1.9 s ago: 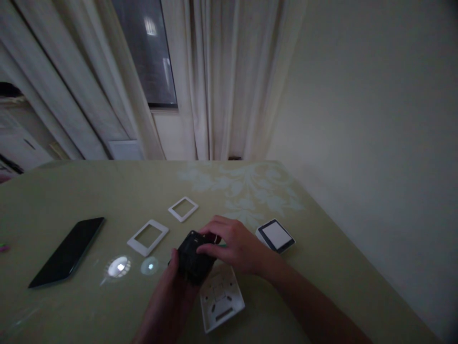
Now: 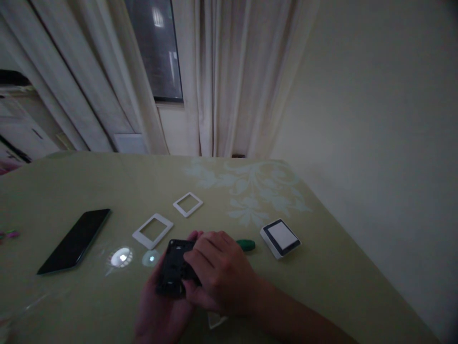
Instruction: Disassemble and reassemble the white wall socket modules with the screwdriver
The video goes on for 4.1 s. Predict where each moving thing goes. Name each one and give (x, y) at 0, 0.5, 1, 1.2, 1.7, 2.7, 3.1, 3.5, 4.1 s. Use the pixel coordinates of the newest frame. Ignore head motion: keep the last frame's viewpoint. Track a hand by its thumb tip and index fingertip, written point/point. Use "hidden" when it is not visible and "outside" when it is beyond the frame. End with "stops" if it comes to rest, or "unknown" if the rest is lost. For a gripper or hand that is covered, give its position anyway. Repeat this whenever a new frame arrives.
black socket module: (177, 269) (176, 272) (191, 250) (192, 254) (184, 327) (234, 267) (228, 291) (193, 265) (169, 238)
white open back box: (217, 319) (217, 319) (217, 319) (217, 319) (217, 319) (217, 319) (229, 315) (194, 286) (165, 255)
black switch module in white box: (281, 238) (281, 238) (281, 238) (281, 238) (281, 238) (281, 238) (281, 238) (278, 236) (256, 298)
white rocker cover: (286, 234) (286, 234) (286, 234) (286, 234) (286, 234) (286, 234) (286, 234) (280, 231) (255, 286)
white rocker cover: (278, 237) (278, 237) (278, 237) (278, 237) (278, 237) (278, 237) (278, 237) (274, 235) (256, 302)
left hand: (176, 254)/(189, 232) (183, 264)/(193, 240) (174, 239)/(174, 253) (148, 225)/(150, 241) (164, 206)/(159, 203) (169, 216)/(172, 223) (231, 310)/(232, 260) (195, 281)/(191, 244) (200, 272)/(197, 235)
right hand: (183, 282)/(188, 267) (180, 287)/(186, 266) (198, 262)/(200, 241) (202, 262)/(203, 242) outside/(198, 309) (239, 273)/(240, 268) (233, 286)/(232, 265) (272, 242)/(278, 220) (262, 333)/(244, 273)

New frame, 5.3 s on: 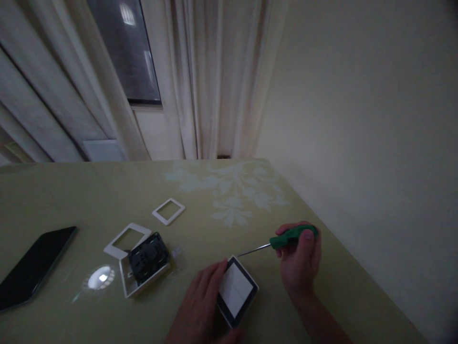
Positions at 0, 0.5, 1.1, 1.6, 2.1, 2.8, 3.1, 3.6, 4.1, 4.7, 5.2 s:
black switch module in white box: (235, 290) (221, 300) (220, 306) stops
green-handled screwdriver: (278, 242) (274, 257) (269, 267) (259, 299) (253, 289) (262, 264) (261, 263) (260, 301) (253, 288) (271, 304) (270, 304)
white rocker cover: (240, 294) (228, 296) (226, 300) (224, 317) (225, 313) (225, 310) (224, 307) (220, 307) (221, 310) (219, 306) (222, 301)
white rocker cover: (230, 283) (213, 299) (212, 310) hidden hidden hidden hidden hidden hidden hidden hidden
left hand: (227, 328)/(224, 261) (212, 318)/(219, 267) (224, 326)/(221, 270) (227, 313)/(224, 275) (224, 306)/(227, 274) (227, 305)/(229, 274) (226, 303)/(227, 274) (222, 307)/(229, 275) (223, 308)/(228, 278) (222, 304)/(226, 277) (228, 309)/(228, 283)
right hand: (307, 229)/(297, 230) (296, 235)/(295, 231) (290, 248)/(288, 242) (282, 308)/(280, 299) (271, 276)/(274, 274) (277, 233)/(277, 239) (275, 234)/(274, 240) (275, 302)/(271, 298) (266, 285)/(263, 285) (280, 315)/(263, 293) (278, 313)/(262, 292)

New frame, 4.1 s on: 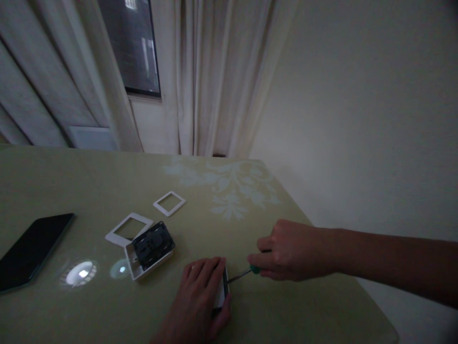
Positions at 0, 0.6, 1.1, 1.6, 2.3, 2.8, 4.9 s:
black switch module in white box: (220, 290) (220, 291) (223, 289) (213, 292) (213, 292) (216, 287) (236, 301)
green-handled screwdriver: (255, 269) (266, 283) (264, 283) (262, 294) (261, 299) (269, 283) hidden
white rocker cover: (220, 293) (218, 292) (221, 288) (196, 259) (185, 206) (192, 214) (192, 214)
white rocker cover: hidden hidden hidden (206, 292) (206, 292) (206, 290) (228, 302)
left hand: (222, 290)/(228, 264) (221, 288)/(226, 263) (227, 291)/(228, 268) (204, 259)/(203, 237) (186, 199)/(182, 192) (211, 309)/(220, 256) (235, 320)/(235, 272)
right hand: (264, 268)/(261, 268) (274, 293)/(259, 277) (272, 292)/(257, 277) (267, 306)/(254, 287) (266, 311)/(253, 289) (274, 293)/(264, 277) unknown

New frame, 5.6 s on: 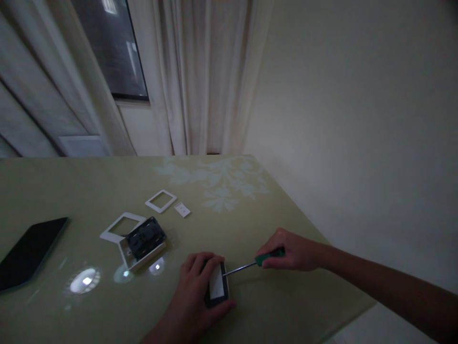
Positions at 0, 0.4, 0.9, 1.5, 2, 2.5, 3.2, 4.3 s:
black switch module in white box: (217, 283) (221, 286) (223, 273) (223, 273) (223, 273) (201, 261) (200, 246) (199, 246)
green-handled screwdriver: (258, 261) (258, 265) (264, 262) (263, 257) (262, 255) (259, 238) (219, 223) (204, 223)
white rocker cover: (216, 283) (222, 279) (206, 245) (190, 213) (169, 215) stops
left hand: (226, 297)/(225, 261) (224, 293)/(223, 258) (224, 275)/(222, 277) (195, 208)/(196, 208) (197, 228)/(200, 223) (204, 282)/(205, 240) (198, 291)/(203, 243) (204, 284)/(204, 242)
right hand: (262, 269)/(258, 267) (262, 274)/(256, 269) (268, 265)/(262, 259) (268, 263)/(262, 256) (269, 258)/(264, 254) (260, 212)/(261, 214) (214, 206)/(218, 207) (204, 229)/(182, 220)

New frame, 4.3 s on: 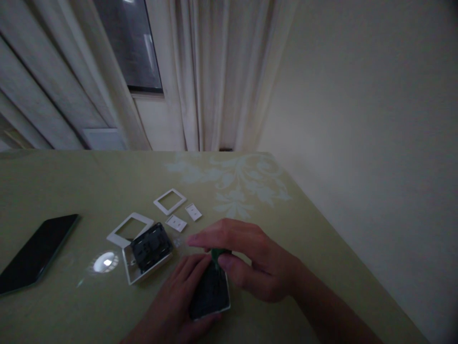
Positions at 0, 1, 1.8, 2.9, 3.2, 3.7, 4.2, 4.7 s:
black switch module in white box: (210, 291) (201, 297) (209, 302) (210, 295) (214, 301) stops
green-handled screwdriver: (218, 257) hidden (226, 270) (234, 272) (233, 270) hidden hidden hidden
left hand: (213, 308)/(215, 259) (216, 307)/(218, 267) (211, 309)/(219, 268) (213, 311)/(218, 266) stops
right hand: (218, 266)/(188, 251) (205, 322)/(222, 315) (208, 282)/(222, 277) (216, 282)/(230, 273) (215, 278)/(228, 271) (221, 281)/(223, 278) (221, 282)/(225, 279) (222, 272)/(227, 273)

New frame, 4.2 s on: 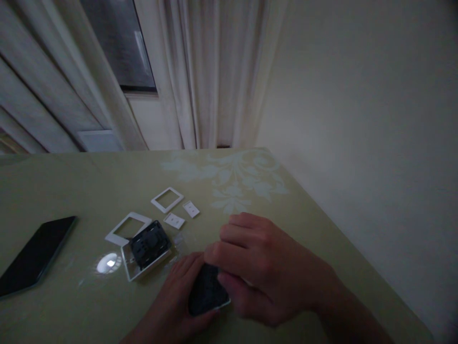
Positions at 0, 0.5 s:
right hand: (215, 272)/(220, 270) (216, 263)/(222, 264)

